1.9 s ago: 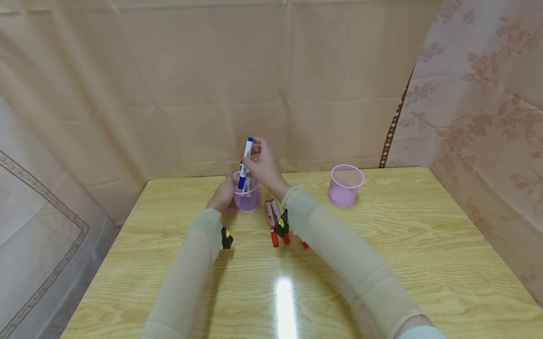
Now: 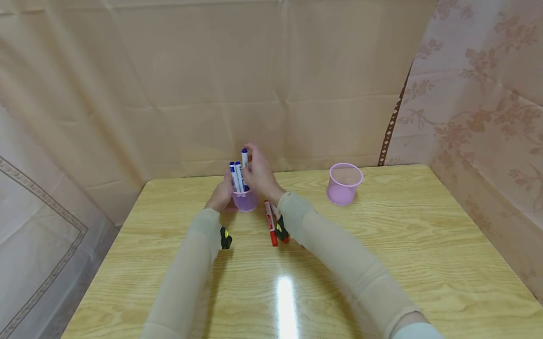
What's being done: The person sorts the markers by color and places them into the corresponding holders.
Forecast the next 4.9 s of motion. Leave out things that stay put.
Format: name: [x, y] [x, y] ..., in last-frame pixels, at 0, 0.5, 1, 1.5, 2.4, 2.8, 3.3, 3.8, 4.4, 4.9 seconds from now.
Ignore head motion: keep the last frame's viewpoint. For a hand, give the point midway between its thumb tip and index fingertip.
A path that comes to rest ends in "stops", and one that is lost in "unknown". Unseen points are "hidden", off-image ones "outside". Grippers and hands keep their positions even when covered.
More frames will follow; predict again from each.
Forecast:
blue-capped white marker: [245, 171] [243, 175] [240, 179] [240, 182] [240, 183] [240, 182] [239, 182] [238, 183] [246, 182] [246, 182]
right hand: [245, 157] [242, 162] [240, 166] [237, 170] [236, 171] [237, 169] [238, 168] [240, 169] [248, 161] [253, 173]

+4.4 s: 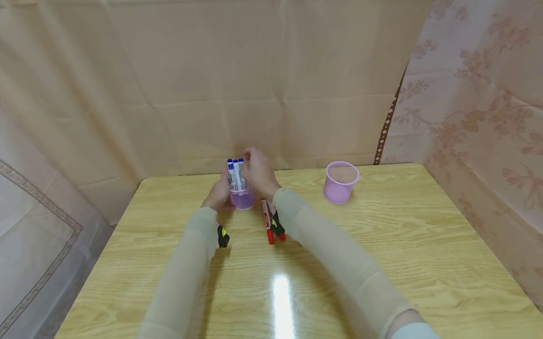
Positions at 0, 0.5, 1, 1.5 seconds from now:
left hand: [232, 177] [233, 177] [232, 177] [224, 164]
right hand: [245, 159] [250, 171] [249, 174] [267, 165]

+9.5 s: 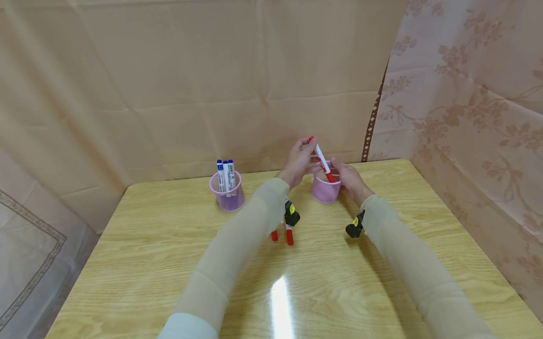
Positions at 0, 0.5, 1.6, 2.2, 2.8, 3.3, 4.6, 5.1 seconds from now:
red-capped white marker: [323, 161] [322, 164] [324, 173] [325, 176] [327, 177] [327, 177] [322, 177] [321, 176]
left hand: [317, 141] [318, 145] [323, 155] [325, 158] [326, 159] [324, 158] [316, 160] [303, 165]

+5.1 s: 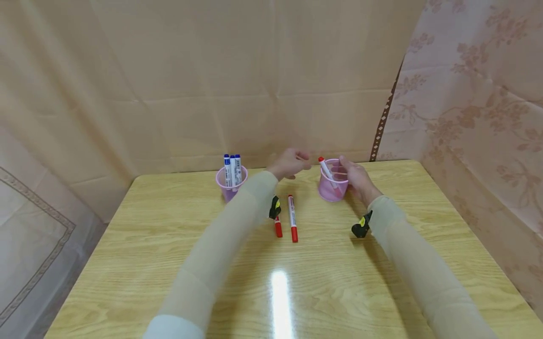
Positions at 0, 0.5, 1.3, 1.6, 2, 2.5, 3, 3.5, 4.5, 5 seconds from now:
red-capped white marker: [277, 221] [277, 221] [277, 221] [272, 216] [268, 217] [269, 220] [273, 220] [274, 220] [272, 217] [290, 215]
left hand: [311, 163] [288, 179] [275, 201] [276, 204] [275, 207] [275, 208] [276, 209] [275, 208] [284, 202] [303, 204]

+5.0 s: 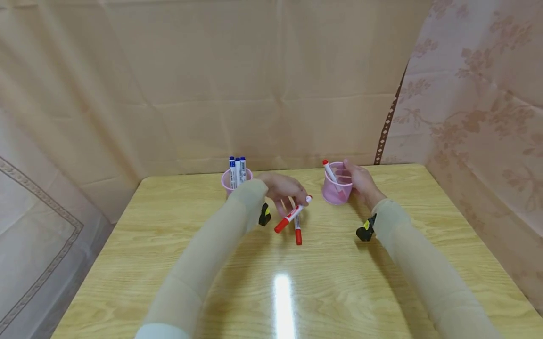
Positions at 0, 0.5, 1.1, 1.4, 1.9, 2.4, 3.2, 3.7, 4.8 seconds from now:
red-capped white marker: [294, 214] [312, 198] [319, 186] [326, 182] [333, 166] [335, 155] [335, 168] [335, 174] [334, 174]
left hand: [307, 207] [322, 184] [329, 172] [333, 165] [330, 144] [329, 133] [334, 151] [335, 157] [332, 157]

